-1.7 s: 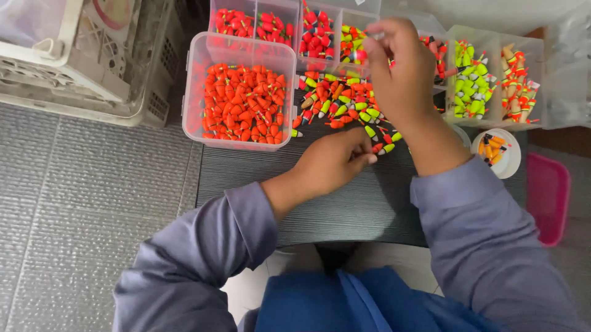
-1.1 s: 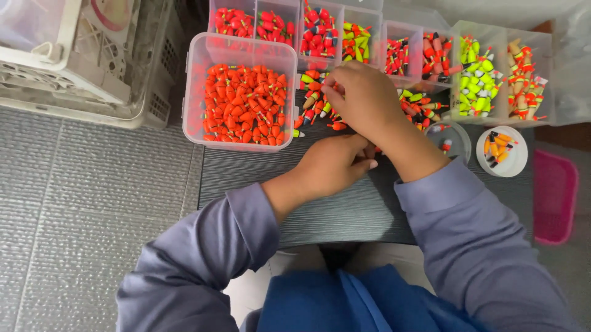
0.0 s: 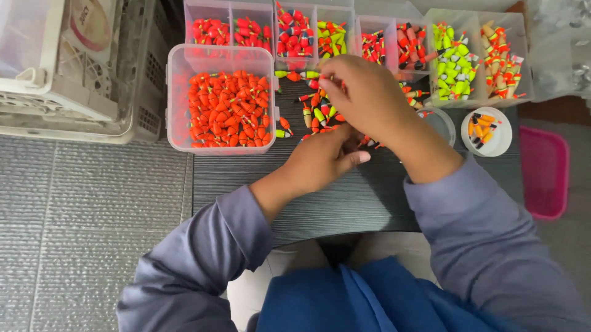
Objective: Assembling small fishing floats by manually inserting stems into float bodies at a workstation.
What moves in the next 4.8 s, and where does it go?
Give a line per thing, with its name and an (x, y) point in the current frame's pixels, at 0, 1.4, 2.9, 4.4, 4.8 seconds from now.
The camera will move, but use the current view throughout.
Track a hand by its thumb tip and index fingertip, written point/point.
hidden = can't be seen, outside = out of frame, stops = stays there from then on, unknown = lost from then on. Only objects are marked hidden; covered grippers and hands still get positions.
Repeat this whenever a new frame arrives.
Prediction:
left hand: (366, 156)/(360, 143) (376, 145)/(379, 147) (380, 157)/(377, 145) (381, 159)/(379, 150) (371, 153)/(382, 146)
right hand: (327, 81)/(322, 78) (388, 151)/(384, 158) (389, 146)/(383, 159) (388, 151)/(380, 162) (391, 140)/(376, 163)

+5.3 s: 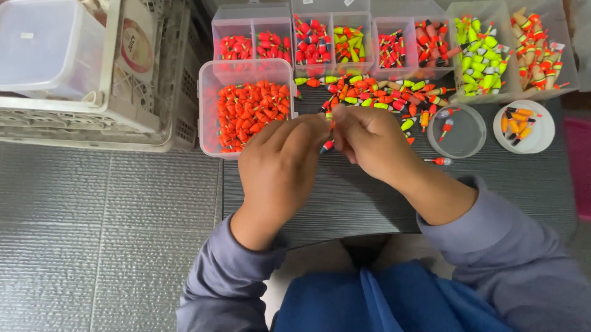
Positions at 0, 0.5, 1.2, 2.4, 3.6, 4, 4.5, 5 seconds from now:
small orange fishing float: (330, 120) (300, 128) hidden hidden hidden hidden hidden hidden
left hand: (324, 128)/(324, 130) (314, 116)/(306, 99) (367, 142)/(376, 130) (380, 137)/(379, 132) (381, 142)/(379, 131) (381, 142)/(381, 130) (383, 142)/(383, 133) (385, 144)/(381, 137)
right hand: (338, 107)/(331, 147) (320, 128)/(325, 128) (383, 132)/(382, 137) (389, 131)/(385, 144) stops

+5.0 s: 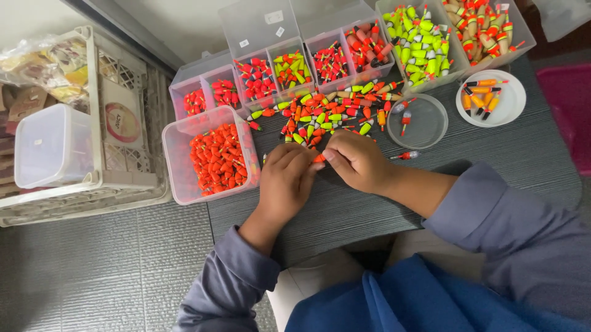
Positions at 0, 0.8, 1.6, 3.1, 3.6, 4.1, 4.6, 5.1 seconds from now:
left hand: (322, 162)/(317, 156) (225, 150)/(208, 147) (309, 158)/(311, 159) (309, 160)/(310, 164) (305, 158)/(309, 164) stops
right hand: (326, 150)/(328, 160) (312, 156)/(309, 149) (318, 158)/(317, 148) (316, 164)/(313, 147) (315, 166)/(310, 152) stops

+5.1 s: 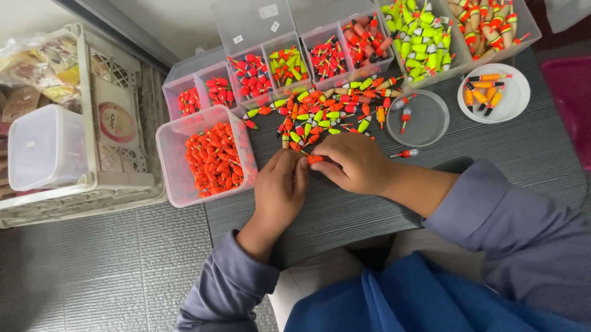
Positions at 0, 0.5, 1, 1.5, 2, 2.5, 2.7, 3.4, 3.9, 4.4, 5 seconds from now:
small orange fishing float: (315, 159) (316, 159) (315, 157) (315, 160) (225, 164) hidden hidden hidden hidden hidden hidden
left hand: (302, 157)/(305, 163) (304, 158)/(307, 164) (303, 157)/(305, 165) (305, 160)/(307, 166) (209, 175)/(225, 179) (181, 156)/(169, 156) (179, 155)/(170, 148) (302, 167)/(305, 167) (308, 164)/(311, 165) (309, 161)/(310, 162) (318, 165)/(312, 158)
right hand: (312, 163)/(309, 152) (315, 161)/(312, 155) (315, 159)/(311, 150) (316, 164)/(314, 157) (309, 164)/(307, 145) (305, 149)/(309, 146) (306, 148)/(307, 145) (314, 170)/(310, 168) (315, 164)/(315, 166) (318, 158)/(317, 164) (317, 157)/(320, 162)

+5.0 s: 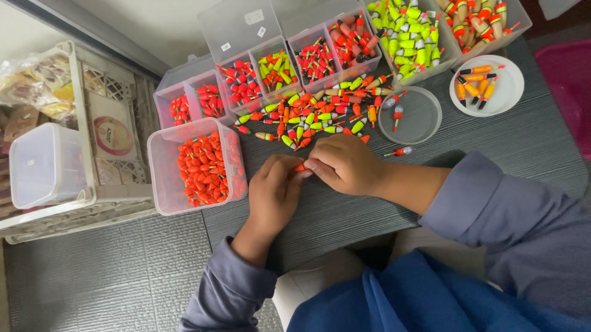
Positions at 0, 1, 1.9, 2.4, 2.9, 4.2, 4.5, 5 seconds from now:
small orange fishing float: hidden hidden hidden hidden hidden (303, 146) (294, 162) (306, 169)
left hand: (309, 169)/(302, 163) (308, 169)/(303, 162) (308, 168)/(304, 159) (305, 168)/(303, 161) (306, 167)/(303, 161) (219, 171)/(187, 168) (291, 171)/(287, 154) (298, 168)/(297, 177)
right hand: (306, 162)/(310, 167) (308, 161)/(312, 166) (306, 160)/(311, 165) (307, 161)/(312, 166) (308, 160)/(311, 165) (306, 147)/(309, 145) (297, 165)/(298, 156) (302, 170)/(305, 164)

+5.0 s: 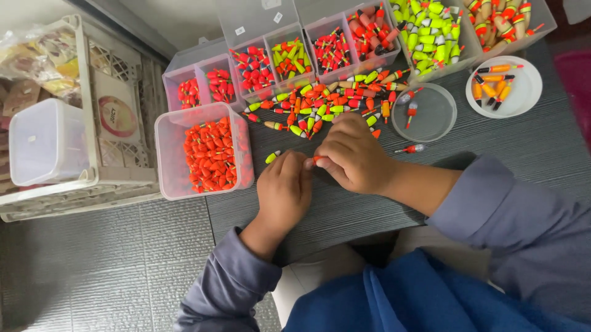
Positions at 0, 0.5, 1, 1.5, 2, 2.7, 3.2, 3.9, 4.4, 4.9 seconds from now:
small orange fishing float: (318, 160) (316, 161) (317, 160) (315, 160) (314, 160) (313, 159) (309, 158) (302, 158) (308, 160) (307, 158)
left hand: (310, 158)/(308, 167) (306, 157)/(307, 167) (306, 156)/(307, 166) (304, 155)/(305, 166) (303, 154)/(304, 165) (298, 152)/(302, 164) (301, 151)/(304, 165) (290, 152)/(292, 163) (294, 151)/(299, 163) (293, 151)/(300, 163)
right hand: (314, 160)/(317, 155) (313, 165)/(316, 156) (314, 164)/(314, 154) (314, 163)/(313, 155) (313, 163)/(311, 153) (311, 162)/(309, 153) (311, 160)/(309, 152) (307, 163)/(301, 151) stops

